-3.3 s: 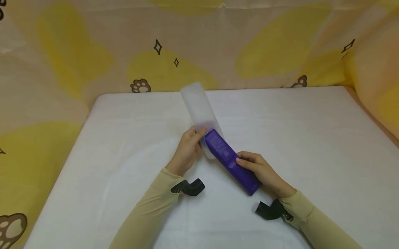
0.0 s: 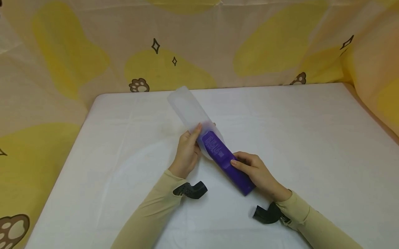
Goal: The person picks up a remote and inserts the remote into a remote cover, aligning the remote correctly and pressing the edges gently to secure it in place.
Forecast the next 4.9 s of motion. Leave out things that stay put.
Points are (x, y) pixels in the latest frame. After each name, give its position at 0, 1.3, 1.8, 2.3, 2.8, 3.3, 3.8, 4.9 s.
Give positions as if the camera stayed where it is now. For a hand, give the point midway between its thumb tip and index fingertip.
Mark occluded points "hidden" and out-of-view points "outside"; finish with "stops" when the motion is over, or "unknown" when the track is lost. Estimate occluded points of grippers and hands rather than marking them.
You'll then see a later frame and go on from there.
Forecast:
purple remote control: (226, 160) (228, 161) (227, 160) (221, 156) (213, 150) stops
translucent silicone remote cover: (196, 120) (202, 126) (204, 127) (198, 124) (188, 119) (191, 118) (194, 118) (196, 119)
left hand: (203, 125) (212, 131) (214, 133) (205, 128) (196, 122) (199, 124) stops

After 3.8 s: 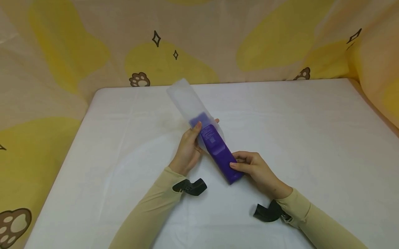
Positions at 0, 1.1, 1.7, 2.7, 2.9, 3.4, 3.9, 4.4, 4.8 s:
translucent silicone remote cover: (195, 114) (197, 115) (197, 115) (200, 117) (200, 117) (203, 119) (204, 119) (203, 123) (198, 119)
left hand: (203, 120) (203, 120) (205, 123) (208, 126) (208, 125) (210, 128) (211, 128) (203, 127) (198, 126)

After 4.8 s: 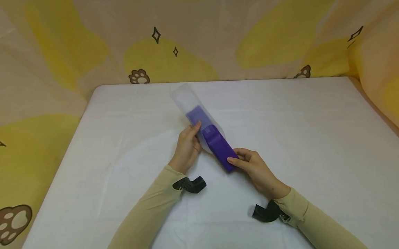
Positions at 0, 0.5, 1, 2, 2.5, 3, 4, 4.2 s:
translucent silicone remote cover: (198, 118) (200, 119) (202, 118) (204, 119) (205, 119) (206, 120) stops
left hand: (199, 124) (201, 124) (204, 125) (208, 128) (209, 128) (209, 129) (212, 132) (213, 132)

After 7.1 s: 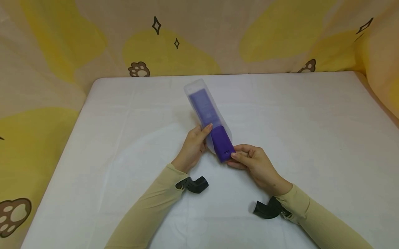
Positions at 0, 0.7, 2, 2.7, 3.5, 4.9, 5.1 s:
purple remote control: (212, 124) (214, 123) (215, 123) (217, 122) (215, 124) (218, 131) (221, 132)
translucent silicone remote cover: (208, 116) (211, 116) (214, 119) (216, 121) (215, 124) (219, 131) (221, 132)
left hand: (212, 126) (214, 128) (216, 130) (221, 133) (221, 136) stops

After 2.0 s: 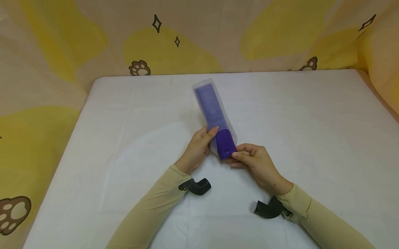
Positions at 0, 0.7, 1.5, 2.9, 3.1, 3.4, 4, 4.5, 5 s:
purple remote control: (216, 121) (218, 121) (216, 123) (219, 129) (221, 131) (221, 131) (216, 127) (215, 124) (220, 126)
translucent silicone remote cover: (214, 118) (217, 119) (216, 122) (219, 129) (221, 131) (221, 131) (216, 127) (215, 125) (220, 128)
left hand: (217, 129) (222, 132) (222, 134) (221, 134) (222, 136) (223, 136) (219, 136) (220, 134) (223, 139)

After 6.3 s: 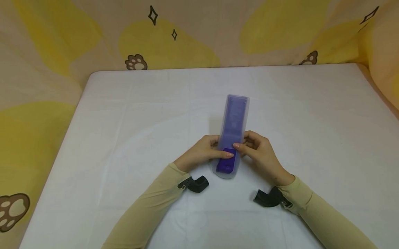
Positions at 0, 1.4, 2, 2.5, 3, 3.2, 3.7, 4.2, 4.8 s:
purple remote control: (232, 135) (248, 124) (251, 123) (250, 126) (247, 129) (247, 127) (250, 124) (251, 123) (248, 128)
translucent silicone remote cover: (232, 136) (248, 126) (250, 125) (249, 127) (245, 131) (246, 129) (248, 127) (250, 125) (247, 129)
left hand: (231, 150) (237, 161) (235, 162) (228, 164) (225, 165) (222, 163) (221, 163) (222, 162) (227, 167)
right hand: (233, 143) (247, 129) (247, 129) (246, 129) (246, 132) (247, 131) (250, 127) (249, 128) (246, 130)

